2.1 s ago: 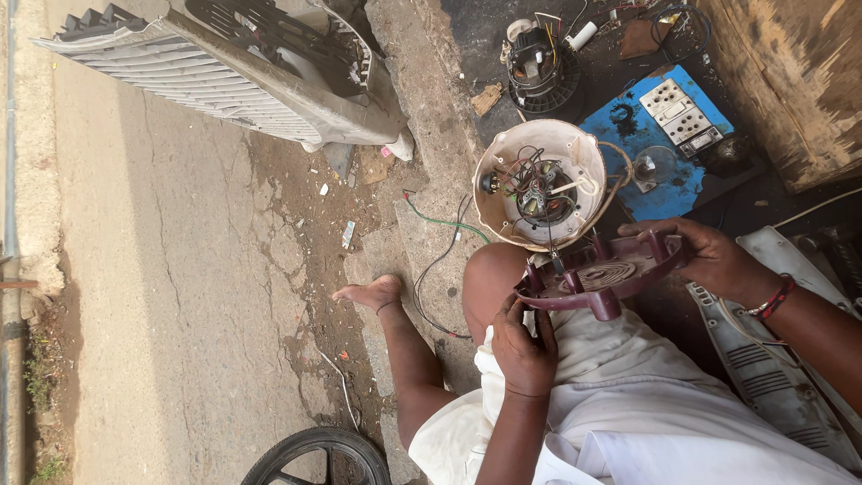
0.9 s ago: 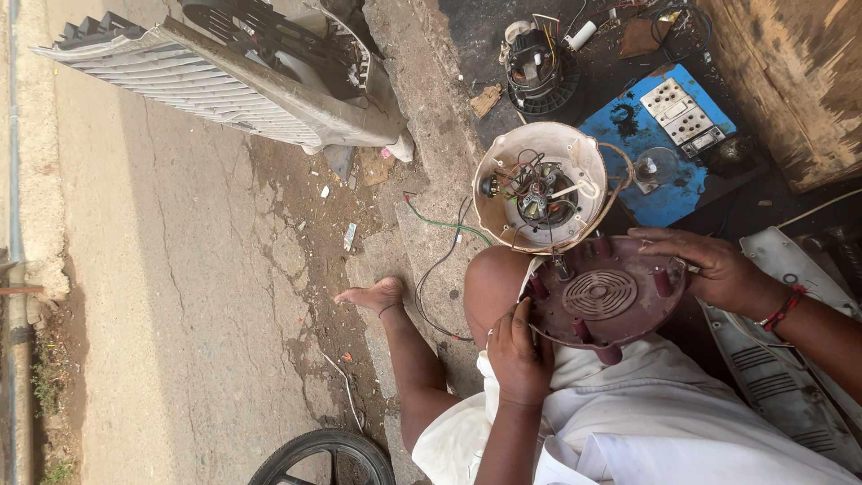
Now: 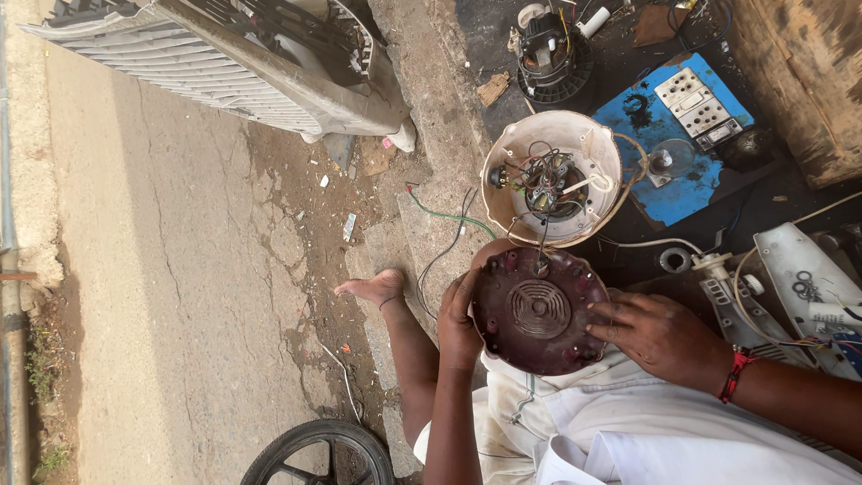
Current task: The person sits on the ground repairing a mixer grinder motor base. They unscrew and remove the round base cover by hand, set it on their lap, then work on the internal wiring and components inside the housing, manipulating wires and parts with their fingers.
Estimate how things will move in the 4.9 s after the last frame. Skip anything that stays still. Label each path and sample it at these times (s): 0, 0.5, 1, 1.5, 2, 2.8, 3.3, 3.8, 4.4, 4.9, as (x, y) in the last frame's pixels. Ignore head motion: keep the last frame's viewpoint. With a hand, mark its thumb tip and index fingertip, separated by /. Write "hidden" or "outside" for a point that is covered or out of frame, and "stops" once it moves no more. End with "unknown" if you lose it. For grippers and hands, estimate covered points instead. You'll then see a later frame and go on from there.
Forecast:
left hand: (483, 306)/(477, 269) (491, 312)/(475, 288) (467, 315)/(475, 298) (458, 316)/(468, 300) (483, 321)/(481, 305) (487, 318)/(483, 305) (474, 344)/(474, 332) (497, 335)/(496, 322) (487, 341)/(487, 328) (481, 320)/(470, 307)
right hand: (619, 342)/(592, 327) (618, 340)/(594, 327) (631, 335)/(604, 325) (646, 262)/(632, 249) (643, 191)/(634, 178) (619, 157)/(616, 146) (625, 154)/(619, 143) (640, 153)/(634, 145) (638, 167)/(631, 160) (639, 170)/(631, 161)

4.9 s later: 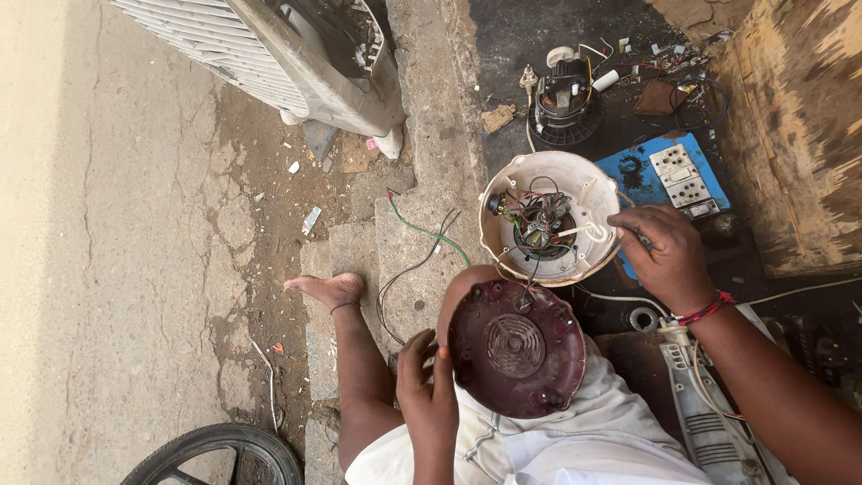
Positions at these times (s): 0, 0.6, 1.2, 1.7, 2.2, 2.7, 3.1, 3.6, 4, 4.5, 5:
left hand: (444, 347)/(434, 331) (521, 262)/(511, 251) (531, 288)/(520, 276) (516, 287)/(504, 272) (520, 286)/(505, 271) (502, 261)/(497, 253) (499, 253)/(500, 251) (500, 260)/(494, 252) (497, 255)/(495, 257) (501, 255)/(497, 258) (506, 255)/(503, 259)
right hand: (621, 230)/(614, 220) (627, 250)/(623, 238) (640, 231)/(633, 225) (781, 244)/(776, 247) (692, 247)/(688, 241) (539, 300)/(521, 273) (546, 306)/(530, 282) (543, 308)/(524, 282) (542, 306)/(527, 283) (545, 304)/(528, 283) (561, 308)/(544, 288)

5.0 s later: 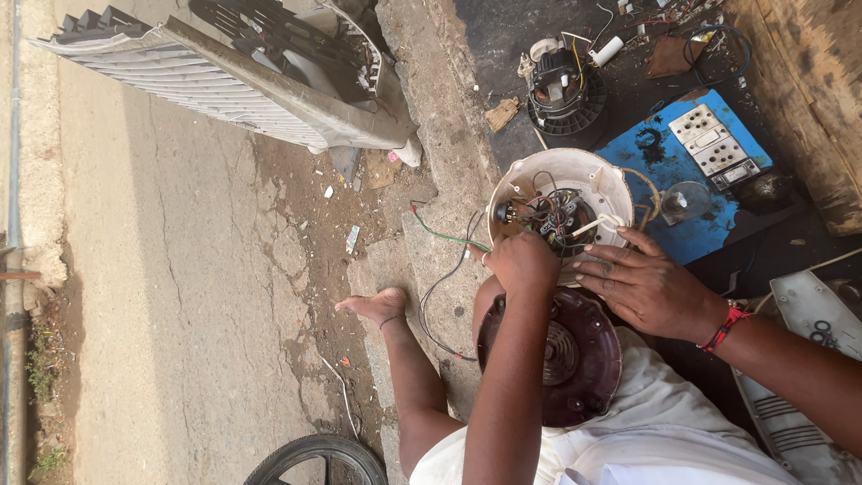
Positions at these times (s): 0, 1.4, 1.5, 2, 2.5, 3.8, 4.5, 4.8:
white mixer grinder motor housing: (560, 217) (560, 217) (560, 217) (560, 217) (560, 217) (560, 217) (579, 204) (590, 193)
left hand: (538, 248)/(535, 252) (527, 247)/(529, 250) (527, 247)/(529, 246) (530, 245)/(531, 248) (532, 245)/(530, 245) (541, 238)/(542, 236) (571, 293)/(551, 250) (586, 297)/(571, 249)
right hand: (601, 298)/(579, 280) (599, 292)/(577, 276) (597, 293)/(575, 276) (597, 293)/(576, 278) (599, 289)/(578, 274) (610, 285)/(588, 271) (594, 234)/(578, 224) (603, 223)/(594, 217)

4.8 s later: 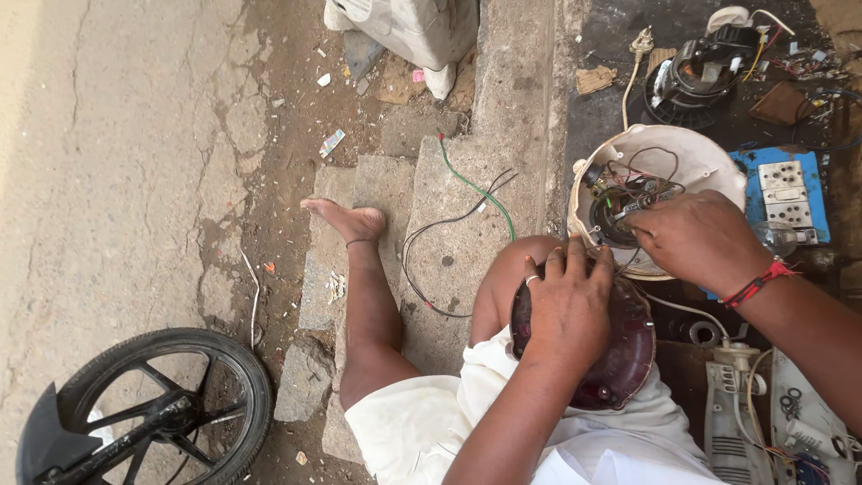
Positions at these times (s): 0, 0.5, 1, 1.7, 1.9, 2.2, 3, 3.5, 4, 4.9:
round maroon base cover: (597, 345) (597, 345) (597, 345) (597, 345) (597, 345) (597, 345) (597, 345) (597, 345) (597, 345) (546, 338)
left hand: (596, 297)/(602, 247) (609, 296)/(613, 245) (611, 294)/(617, 244) (611, 294)/(616, 242) (609, 295)/(614, 241) (604, 296)/(611, 242) (593, 287)/(593, 241) (581, 259)/(584, 233) (577, 233)/(576, 229) (553, 224)/(549, 223)
right hand: (641, 235)/(631, 226) (651, 235)/(639, 226) (652, 234)/(641, 224) (636, 225)/(642, 222) (635, 225)/(638, 223) (623, 221)/(626, 218) (643, 218)/(625, 207) (648, 271)/(614, 248) (627, 271)/(607, 258) (584, 319)/(584, 297)

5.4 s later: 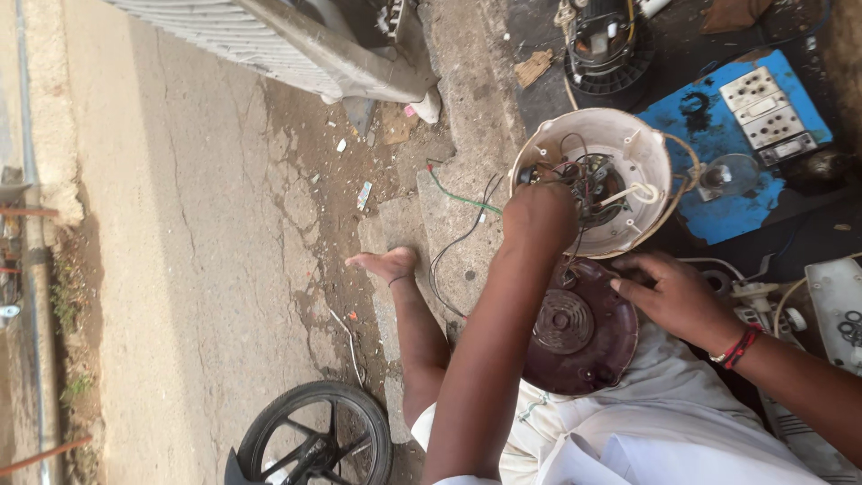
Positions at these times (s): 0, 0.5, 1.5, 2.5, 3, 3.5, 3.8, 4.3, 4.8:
round maroon base cover: (564, 325) (590, 303) (552, 326) (546, 339) stops
left hand: (564, 206)/(561, 205) (439, 332)/(451, 325) (556, 314)/(518, 292) (566, 306)/(533, 280) stops
right hand: (614, 285)/(614, 268) (660, 274)/(658, 239) (657, 260)/(657, 233) (634, 234)/(616, 224) (639, 234)/(624, 224) (638, 228)/(621, 218) (639, 228)/(619, 218) (638, 247)/(617, 226) (632, 243)/(622, 231)

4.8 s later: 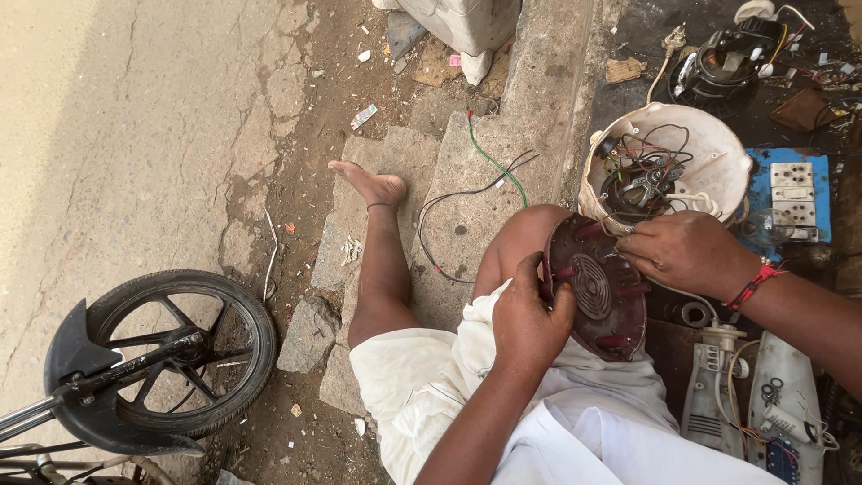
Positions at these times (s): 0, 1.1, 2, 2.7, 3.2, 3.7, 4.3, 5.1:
round maroon base cover: (594, 287) (593, 286) (592, 288) (592, 286) (592, 287) (588, 288) (573, 297) (560, 300)
left hand: (565, 288)/(540, 257) (561, 288)/(540, 257) (560, 287)/(540, 259) (559, 287)/(539, 258) (559, 289)/(541, 258) (552, 289)/(534, 263) (523, 297)/(514, 277) (505, 301)/(502, 283)
right hand: (628, 263)/(624, 249) (638, 257)/(620, 236) (625, 261)/(628, 249) (626, 254)/(636, 245) (627, 262)/(635, 247) (619, 261)/(625, 249) (616, 271)/(625, 262) (604, 265)/(611, 258)

